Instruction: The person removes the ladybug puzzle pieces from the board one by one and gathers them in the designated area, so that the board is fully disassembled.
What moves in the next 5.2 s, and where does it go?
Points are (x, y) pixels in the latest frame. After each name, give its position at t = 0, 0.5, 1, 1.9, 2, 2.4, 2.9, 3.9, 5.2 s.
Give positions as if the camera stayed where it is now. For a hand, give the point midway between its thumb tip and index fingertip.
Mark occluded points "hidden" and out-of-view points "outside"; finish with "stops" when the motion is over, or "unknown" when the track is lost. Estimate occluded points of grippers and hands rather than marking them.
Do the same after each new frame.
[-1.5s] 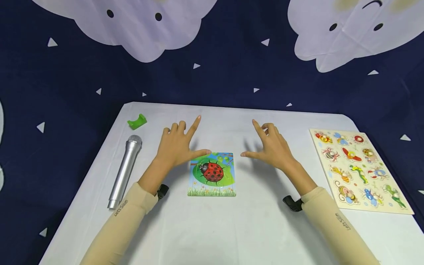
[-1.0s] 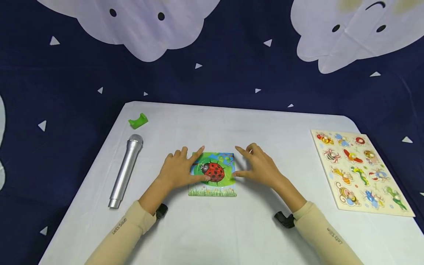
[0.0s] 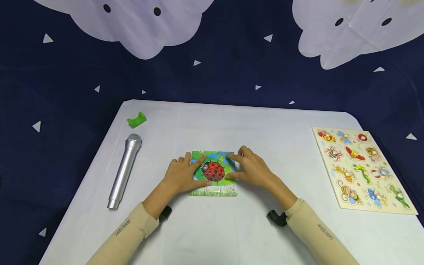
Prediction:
blue and green corner jigsaw piece: (225, 160) (225, 160) (225, 160) (225, 158) (225, 158) (225, 159) (225, 158) (258, 155) (289, 157)
left hand: (209, 170) (214, 170) (218, 167) (219, 166) (219, 165) (219, 165) (219, 165) (219, 166) (203, 163)
right hand: (227, 167) (227, 168) (227, 166) (229, 164) (229, 164) (229, 163) (229, 164) (263, 158) (252, 157)

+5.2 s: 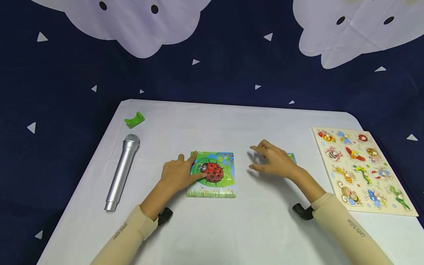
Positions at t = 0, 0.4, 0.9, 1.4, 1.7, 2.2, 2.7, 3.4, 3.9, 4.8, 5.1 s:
blue, green and red edge jigsaw piece: (212, 160) (212, 160) (212, 160) (211, 159) (211, 159) (211, 159) (212, 159) (211, 160) (212, 159) (214, 158) (231, 155)
right hand: (251, 158) (225, 162) (218, 164) (217, 165) (217, 165) (217, 166) (216, 165) (215, 165) (214, 166) (216, 162) (234, 158)

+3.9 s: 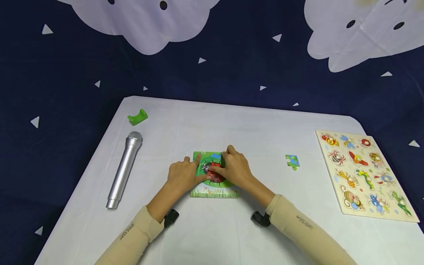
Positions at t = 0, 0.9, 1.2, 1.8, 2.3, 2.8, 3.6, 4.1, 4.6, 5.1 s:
blue, green and red edge jigsaw piece: (216, 160) (218, 158) (236, 156) (266, 155) (268, 156) stops
right hand: (218, 166) (220, 162) (238, 158) (268, 158) (271, 159) (270, 158) (214, 163) (208, 165) stops

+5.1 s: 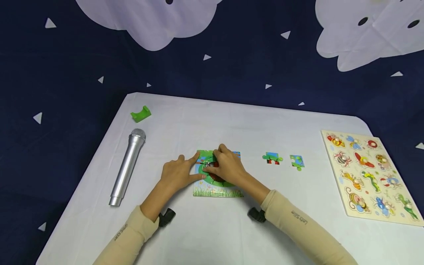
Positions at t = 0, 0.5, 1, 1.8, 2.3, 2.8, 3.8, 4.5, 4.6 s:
green corner jigsaw piece with ladybug eye: (207, 158) (209, 156) (238, 153) (255, 153) stops
left hand: (203, 165) (203, 165) (203, 165) (203, 165) (203, 165) (213, 171) (225, 179) stops
right hand: (209, 163) (211, 159) (241, 156) (258, 157) (255, 156) (239, 171) (235, 176) stops

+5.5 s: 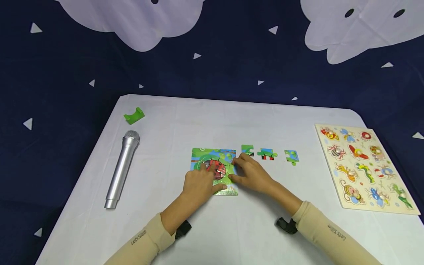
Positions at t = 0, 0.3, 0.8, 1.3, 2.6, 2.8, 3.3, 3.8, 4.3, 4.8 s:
red and light green jigsaw piece: (227, 170) (227, 169) (227, 168) (228, 168) (285, 175) (293, 175) stops
left hand: (221, 176) (221, 176) (221, 177) (221, 176) (220, 177) (220, 177) (219, 177) (211, 175) stops
right hand: (231, 172) (233, 172) (232, 171) (232, 171) (291, 177) (299, 178) (297, 174) (269, 170) (231, 170) (216, 168)

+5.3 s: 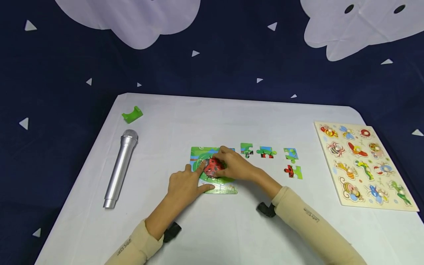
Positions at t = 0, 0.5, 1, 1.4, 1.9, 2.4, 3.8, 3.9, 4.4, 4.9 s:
red black-spotted jigsaw piece: (213, 168) (214, 167) (215, 166) (225, 168) (262, 170) (271, 169) stops
left hand: (210, 175) (210, 175) (209, 175) (210, 175) (210, 176) (210, 176) (196, 174) stops
right hand: (213, 169) (213, 169) (213, 169) (226, 167) (262, 171) (271, 170) (205, 168) stops

